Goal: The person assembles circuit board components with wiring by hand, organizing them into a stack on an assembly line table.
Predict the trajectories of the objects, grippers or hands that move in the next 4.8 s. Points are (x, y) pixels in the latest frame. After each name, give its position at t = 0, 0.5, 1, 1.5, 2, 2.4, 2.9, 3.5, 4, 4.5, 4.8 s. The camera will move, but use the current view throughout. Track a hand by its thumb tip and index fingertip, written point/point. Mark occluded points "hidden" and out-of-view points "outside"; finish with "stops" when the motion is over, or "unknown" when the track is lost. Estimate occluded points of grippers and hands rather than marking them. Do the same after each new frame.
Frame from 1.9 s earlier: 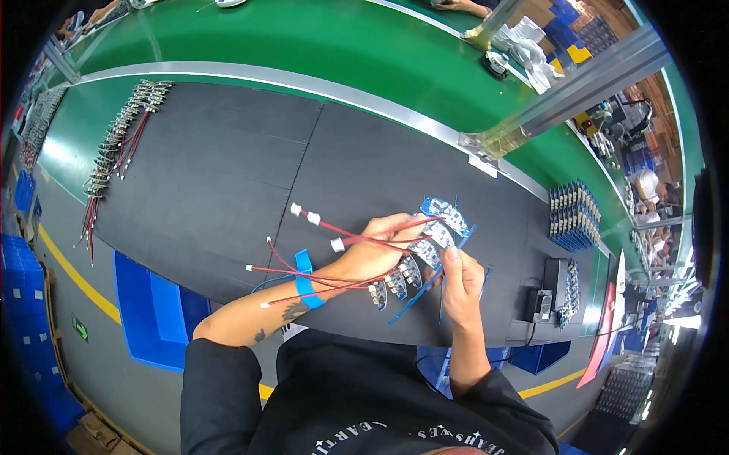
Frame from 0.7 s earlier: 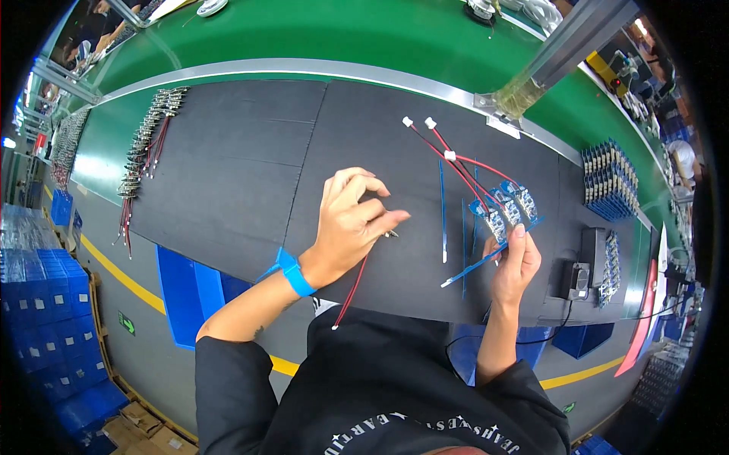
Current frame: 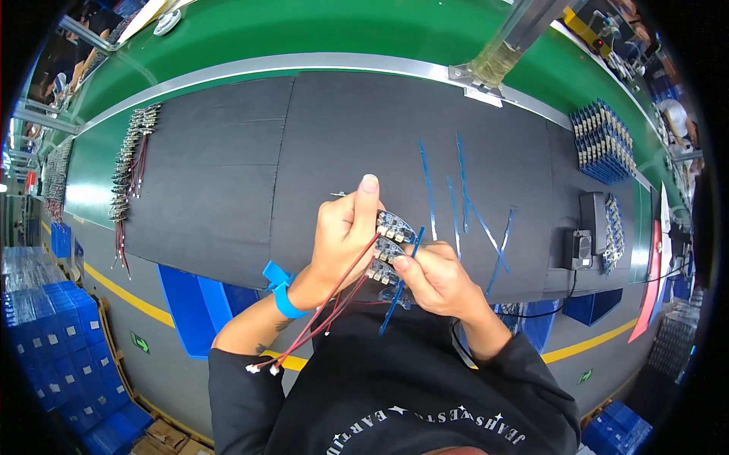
bunch of small circuit boards with red wires: (388, 249) (355, 244) (306, 235) (250, 268) (236, 278) (272, 273) (362, 223) (354, 219) (352, 220) (348, 219) (347, 224)
pair of small circuit boards with red wires: (351, 214) (351, 214) (351, 214) (351, 214) (351, 214) (352, 201) (384, 218) (353, 202) stops
small blue circuit board with red wire: (395, 297) (395, 297) (389, 313) (380, 252) (352, 249) (352, 215) (378, 225) (351, 215) stops
thin blue edge strip: (402, 281) (492, 231) (510, 218) stops
left hand: (372, 179)/(383, 226) (344, 161)/(347, 215) (269, 160)/(291, 213) (203, 191)/(235, 244) (191, 211)/(223, 259) (228, 200)/(266, 247) (375, 194)/(359, 211) (317, 206)/(312, 204) (328, 233)/(329, 222) (295, 227)/(293, 219) (330, 273)/(308, 253)
right hand: (392, 263)/(403, 272) (492, 197)/(496, 230) (405, 316)/(399, 297) (398, 257)/(402, 249) (381, 249)/(380, 241) (376, 221)/(373, 212) (385, 233)/(382, 214) (389, 231)/(387, 216) (400, 240)/(396, 226) (373, 245)/(369, 231) (361, 258)/(362, 247)

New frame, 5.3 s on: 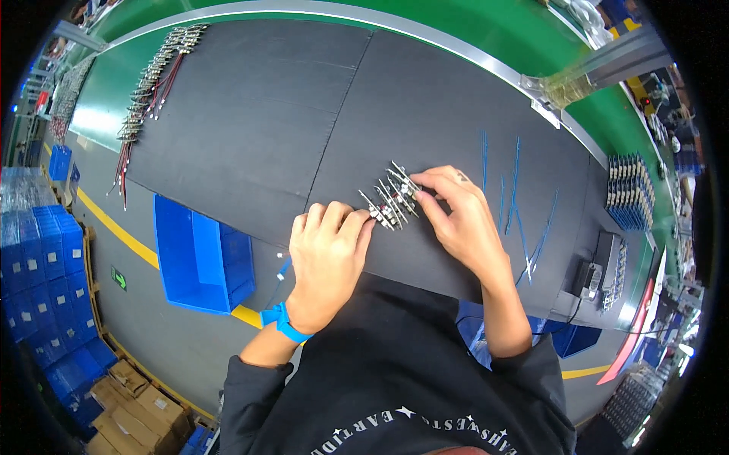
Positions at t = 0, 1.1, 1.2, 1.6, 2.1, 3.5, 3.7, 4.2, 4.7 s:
bunch of small circuit boards with red wires: (391, 198) (172, 94) (165, 81) (165, 70) (174, 66) stops
pair of small circuit boards with red wires: (402, 183) (212, 66) (198, 59) hidden hidden hidden hidden hidden hidden
bunch of thin blue edge strips: (511, 207) (511, 207) (511, 207) (511, 207) (511, 207) (492, 197) (500, 208) (494, 218) (503, 234)
left hand: (368, 227)/(365, 216) (197, 111)/(192, 108) (187, 95)/(183, 95) (180, 86)/(174, 88) (172, 85)/(166, 76) (394, 327)/(398, 320) (386, 331)/(390, 326) (460, 249)/(460, 254) (459, 99)/(466, 97)
right hand: (424, 196)/(419, 178) (232, 64)/(229, 56) (213, 56)/(211, 52) (203, 56)/(203, 49) (220, 52)/(218, 49) (489, 213)/(496, 206) (503, 223)/(507, 218) (480, 222)/(484, 210) (489, 231)/(493, 221)

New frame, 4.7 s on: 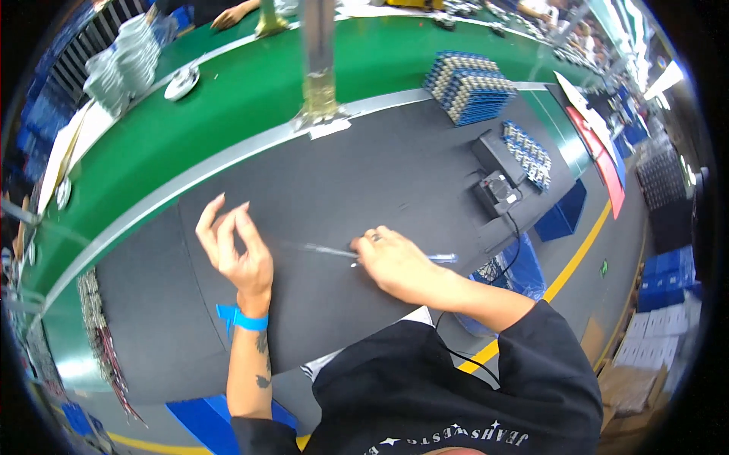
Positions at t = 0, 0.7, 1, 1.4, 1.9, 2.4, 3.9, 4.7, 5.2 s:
bunch of thin blue edge strips: (370, 256) (351, 267) (360, 261) (359, 254) (387, 203) (379, 242) (456, 185) hidden hidden
left hand: (238, 214)/(243, 206) (226, 211)/(231, 204) (234, 209)/(236, 204) (226, 207)/(231, 200) (223, 207)/(227, 201) (226, 209)/(231, 203) (221, 212)/(228, 204) (219, 212)/(223, 204) (223, 210)/(228, 205)
right hand: (366, 260)/(363, 249) (384, 262)/(383, 255) (405, 249)/(398, 245) (402, 238)/(400, 234) (410, 186)/(403, 189) (392, 249)/(404, 245) (415, 159)/(409, 173) (569, 209)/(570, 207) (532, 162)/(540, 170)

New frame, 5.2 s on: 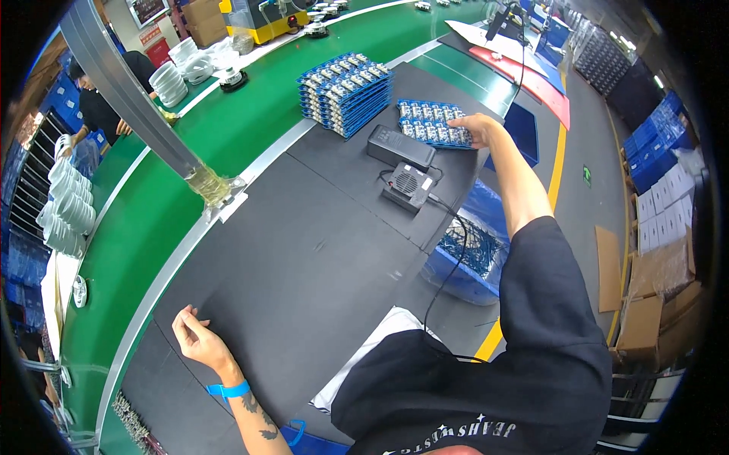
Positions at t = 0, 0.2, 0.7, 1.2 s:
blue circuit board panel: (435, 124) (438, 119) (410, 51) (345, 68)
right hand: (447, 125)/(462, 127) (452, 116)/(461, 120) (438, 46)/(436, 50) (362, 55)/(374, 55)

